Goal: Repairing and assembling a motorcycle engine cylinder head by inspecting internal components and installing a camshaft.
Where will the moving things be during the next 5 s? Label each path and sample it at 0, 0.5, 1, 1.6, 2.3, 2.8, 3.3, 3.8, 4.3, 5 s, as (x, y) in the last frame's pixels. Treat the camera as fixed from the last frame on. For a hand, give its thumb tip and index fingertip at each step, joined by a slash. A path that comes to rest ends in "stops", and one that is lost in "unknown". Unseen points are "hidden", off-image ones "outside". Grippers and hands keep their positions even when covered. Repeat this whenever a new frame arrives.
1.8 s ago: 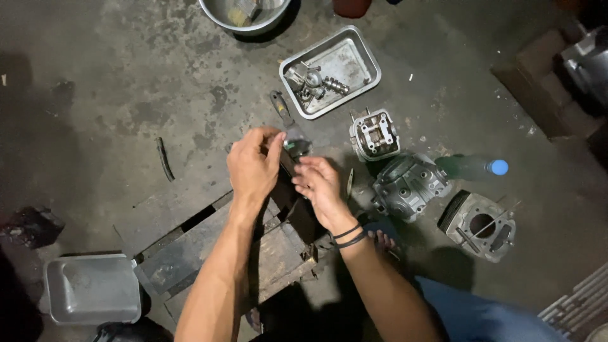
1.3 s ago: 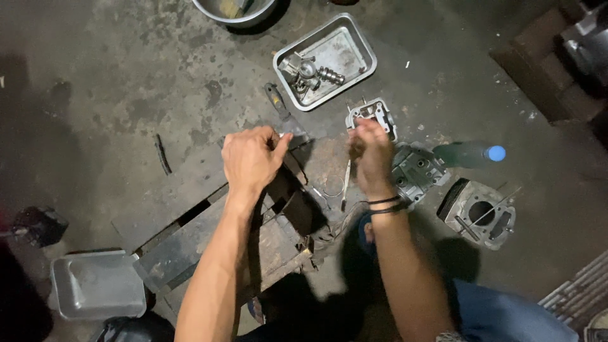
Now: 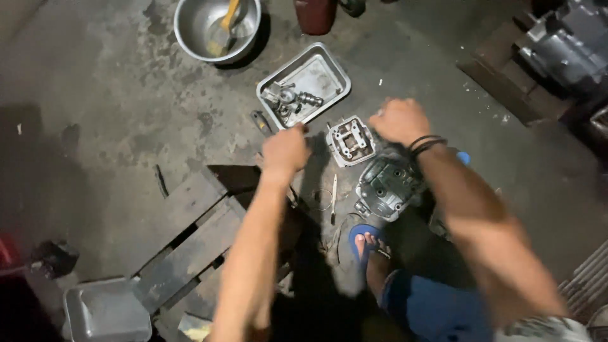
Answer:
silver engine cylinder head: (351, 142) (365, 134) (367, 125) (255, 293) (219, 297) (210, 299) (208, 301) (205, 303) stops
small thin metal tool: (379, 114) (420, 94) (442, 59) outside outside outside outside outside outside outside
left hand: (304, 149)/(301, 133) (372, 148)/(356, 114) (375, 143)/(351, 107) (280, 298)/(226, 255) (247, 288)/(194, 263) (193, 315)/(175, 291) (196, 315)/(188, 285) (193, 321)/(184, 289) stops
right hand: (374, 116)/(384, 117) (414, 107)/(416, 102) (432, 70)/(434, 61) (312, 218)/(318, 212) (243, 270)/(240, 261) (256, 310)/(262, 299) (243, 310)/(253, 299) (243, 313)/(242, 301) (241, 305)/(251, 299) (230, 310)/(244, 311)

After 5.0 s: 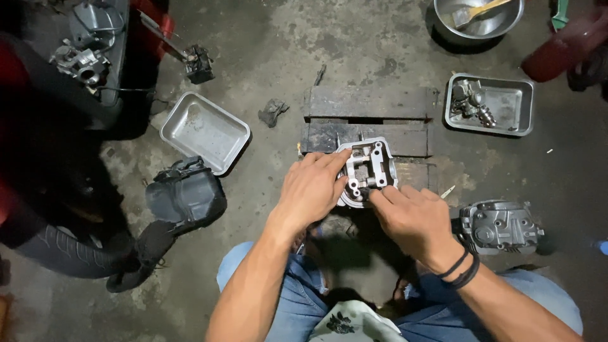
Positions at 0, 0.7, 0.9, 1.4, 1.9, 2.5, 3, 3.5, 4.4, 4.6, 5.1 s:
small thin metal tool: (367, 194) (373, 193) (378, 190) (394, 183) (412, 174) (385, 159) (367, 154) (369, 145) (363, 141) (365, 139) (403, 130)
left hand: (343, 179)/(347, 152) (342, 180)/(345, 152) (346, 184)/(345, 152) (349, 207)/(345, 149) (352, 202)/(345, 148) (351, 203)/(344, 152) (356, 200)/(340, 151) (352, 200)/(338, 153) (355, 198)/(340, 152) (357, 199)/(340, 153) (356, 192)/(339, 153)
right hand: (378, 194)/(385, 204) (393, 198)/(386, 197) (388, 195)/(382, 196) (388, 193)/(383, 196) (409, 179)/(411, 174) (390, 161)/(394, 165) (377, 153)/(381, 151) (372, 147)/(368, 141) (363, 134)/(377, 140) (367, 133)/(383, 139) (405, 133)/(408, 129)

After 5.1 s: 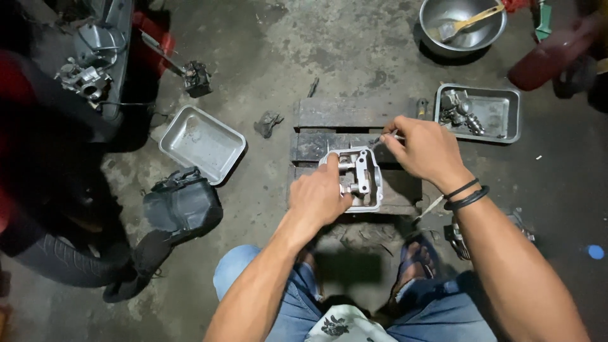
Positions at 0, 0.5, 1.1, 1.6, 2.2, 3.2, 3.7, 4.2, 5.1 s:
silver engine cylinder head: (352, 181) (362, 191) (351, 186) (353, 183) (351, 181) (356, 179) stops
small thin metal tool: (388, 138) (417, 129) (416, 155) (414, 148) (393, 163) (385, 173) (384, 171) (386, 170) (379, 175)
left hand: (346, 197)/(329, 161) (342, 208)/(342, 162) (343, 202)/(338, 147) (340, 205)/(327, 155) (339, 206)/(326, 160) (363, 203)/(358, 151) (358, 201)/(358, 160) stops
right hand: (389, 140)/(392, 137) (418, 140)/(420, 134) (420, 148)/(427, 137) (420, 148)/(421, 144) (405, 164)/(404, 160) (392, 173)/(389, 166) (387, 172)/(388, 166) (392, 169)/(389, 164) (389, 178)/(380, 172)

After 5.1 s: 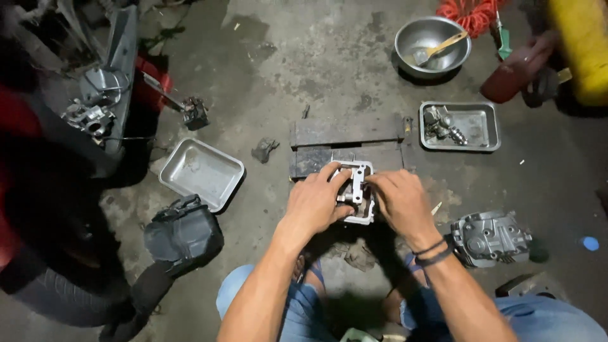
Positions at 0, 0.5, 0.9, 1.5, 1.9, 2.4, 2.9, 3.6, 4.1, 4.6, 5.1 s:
small thin metal tool: (367, 183) (367, 181) (376, 176) (371, 177) (365, 184) (373, 177) (371, 175) (365, 180) (374, 174) (375, 176) (369, 179)

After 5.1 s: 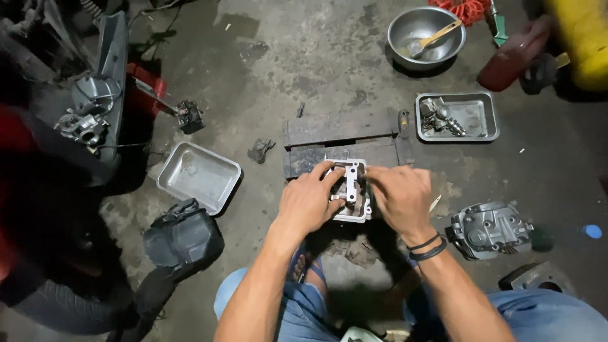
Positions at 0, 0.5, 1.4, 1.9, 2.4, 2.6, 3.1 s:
right hand: (371, 179)/(365, 175) (373, 172)/(371, 164) (372, 185)/(367, 180) (366, 188)/(361, 182) (365, 185)/(364, 178) (372, 179)/(369, 176) (367, 184)/(366, 180)

